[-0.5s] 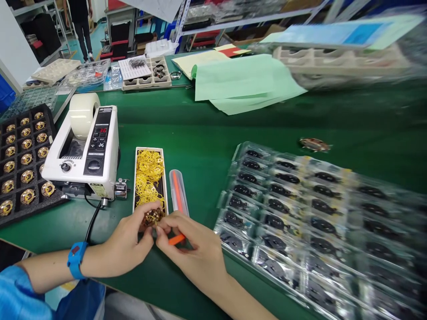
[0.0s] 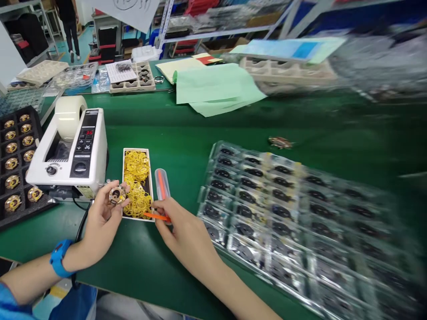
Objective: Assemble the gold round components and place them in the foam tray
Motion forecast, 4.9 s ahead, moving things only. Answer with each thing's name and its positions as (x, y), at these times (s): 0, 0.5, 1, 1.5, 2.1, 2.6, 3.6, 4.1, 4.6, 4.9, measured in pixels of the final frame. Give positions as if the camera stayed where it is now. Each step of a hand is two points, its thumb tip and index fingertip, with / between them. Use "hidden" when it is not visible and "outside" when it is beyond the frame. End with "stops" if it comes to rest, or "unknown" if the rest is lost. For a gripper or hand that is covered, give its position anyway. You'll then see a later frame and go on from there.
orange plastic stick: (163, 219) (227, 216) (175, 207) (168, 209) (164, 212) (153, 217) (166, 275) (167, 232) (167, 235) (166, 236)
gold round watch case: (118, 195) (130, 206) (139, 211) (141, 214) (141, 214) (136, 212) (131, 217) (136, 214) (136, 219) (136, 220)
black round watch dial: hidden (212, 214) (149, 213) (143, 214) (141, 214) hidden hidden hidden hidden hidden
left hand: (124, 201)/(119, 183) (132, 213)/(133, 193) (146, 221)/(147, 198) (145, 226)/(149, 201) (141, 226)/(149, 202) (144, 217)/(143, 204) (135, 220)/(129, 217) (148, 221)/(144, 207) (144, 225)/(148, 212) (142, 225)/(148, 213)
right hand: (163, 212)/(154, 213) (222, 210)/(208, 211) (152, 206)/(154, 219) (150, 209)/(148, 218) (148, 208)/(145, 215) (145, 210)/(142, 215) (138, 252)/(130, 255) (147, 217)/(140, 218) (143, 222)/(137, 220) (144, 222)/(139, 220)

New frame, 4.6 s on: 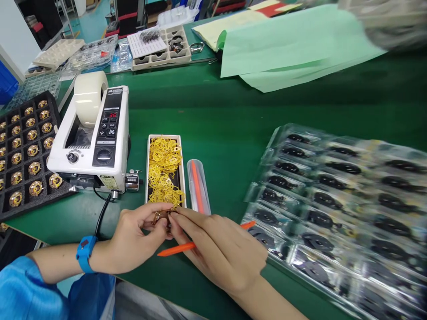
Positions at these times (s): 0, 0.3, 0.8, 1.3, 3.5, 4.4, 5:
orange plastic stick: (207, 240) (206, 241) (207, 243) (210, 242) (213, 223) (206, 217) (202, 217)
gold round watch case: (163, 216) (163, 217) (164, 219) (162, 226) (170, 216) stops
left hand: (173, 223)/(178, 208) (171, 223)/(178, 209) (174, 227)/(177, 213) (179, 227)/(165, 218) (100, 194)/(102, 206) (170, 218)/(160, 233) (164, 214)/(155, 225)
right hand: (174, 221)/(165, 218) (174, 221)/(168, 218) (173, 221)/(167, 222) (179, 221)/(176, 231) (186, 223)/(178, 224) (190, 217)/(186, 231) (186, 217)/(182, 229)

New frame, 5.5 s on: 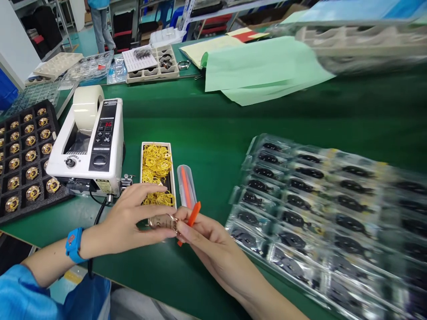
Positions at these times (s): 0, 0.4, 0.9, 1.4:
gold round watch case: (163, 224) (160, 232) (174, 224) (161, 217)
left hand: (175, 233)/(179, 216) (186, 252)/(179, 224) (164, 233)/(188, 226) (175, 216)/(162, 210)
right hand: (176, 221)/(175, 234) (171, 226)/(160, 232) (180, 212)/(180, 231) (161, 214)/(171, 224)

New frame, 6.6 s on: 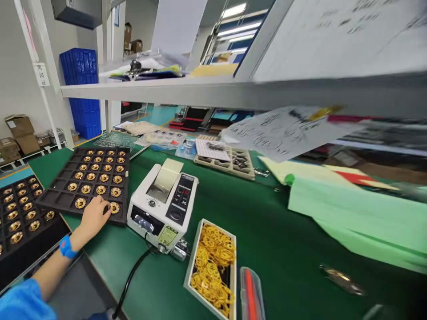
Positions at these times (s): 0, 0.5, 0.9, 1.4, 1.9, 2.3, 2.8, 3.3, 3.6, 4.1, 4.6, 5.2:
gold round watch case: (72, 187) (72, 187) (74, 180) (214, 280) (211, 277) (203, 274) (211, 287) (204, 285) (205, 291) (202, 290) (206, 301) (195, 269)
left hand: (110, 209)/(111, 209) (69, 188)/(66, 185) (76, 178)/(73, 179) (228, 280)/(220, 269) (219, 280)/(221, 267) (213, 274)/(214, 263) (222, 290)/(221, 276) (220, 292)/(219, 275) (234, 307)/(227, 295) (224, 301)/(220, 296) (211, 315)/(229, 298) (200, 282)/(204, 259)

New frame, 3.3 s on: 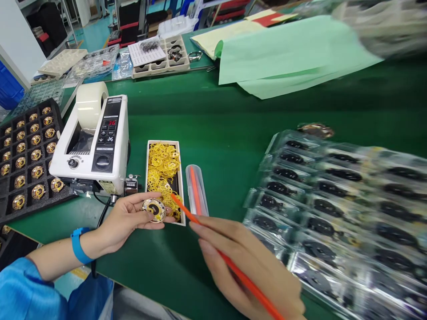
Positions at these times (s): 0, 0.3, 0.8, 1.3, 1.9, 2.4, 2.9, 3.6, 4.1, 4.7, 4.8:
orange plastic stick: (228, 260) (253, 258) (196, 265) (186, 229) (200, 220) (322, 269) (323, 260) (330, 253) (309, 253) (200, 238) (201, 239)
gold round watch case: (154, 211) (154, 218) (153, 218) (159, 222) (145, 201) (146, 203) (147, 205) (151, 210) (153, 213) stops
black round watch dial: hidden hidden hidden hidden hidden (261, 237) (261, 237) (261, 237) (255, 234) (169, 230) (165, 229)
left hand: (163, 215)/(163, 195) (172, 224)/(169, 211) (167, 220)/(166, 213) (162, 236)/(173, 210) (149, 214)/(147, 190) (152, 216)/(150, 195) (152, 220)/(154, 198) (153, 222)/(158, 203) (156, 225)/(160, 206) (169, 230)/(168, 234) (168, 230)/(167, 234)
right hand: (201, 237)/(180, 228) (217, 229)/(196, 221) (179, 234)/(168, 232) (175, 218)/(167, 222) (189, 213)/(186, 222) (295, 255)/(262, 247) (281, 243)/(256, 238) (279, 238)/(274, 244) (258, 234)/(274, 253) (174, 229)/(167, 237) (172, 228)/(166, 235)

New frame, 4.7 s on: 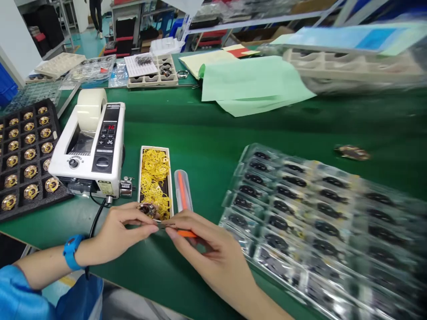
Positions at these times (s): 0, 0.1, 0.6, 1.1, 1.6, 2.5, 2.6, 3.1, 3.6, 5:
orange plastic stick: (188, 234) (189, 235) (194, 219) (187, 222) (181, 220) (184, 240) (194, 263) (190, 243) (188, 245) (182, 255)
gold round watch case: (149, 212) (148, 211) (159, 218) (159, 221) (158, 218) (165, 225) (152, 218) (154, 217) (154, 223) (148, 231)
left hand: (161, 228)/(159, 232) (160, 228)/(159, 232) (160, 230)/(167, 205) (161, 231)/(172, 206) (166, 226)/(167, 212) (156, 223)/(165, 224) (150, 217)/(154, 222) (170, 225)/(161, 217) (161, 231)/(162, 221) (154, 238)/(149, 233)
right hand: (166, 226)/(160, 234) (165, 226)/(158, 233) (166, 216)/(164, 225) (167, 217)/(166, 226) (165, 216)/(165, 225) (168, 222)/(166, 226) (167, 237)/(165, 238) (167, 222)/(160, 220) (166, 230)/(158, 229) (161, 234)/(161, 248)

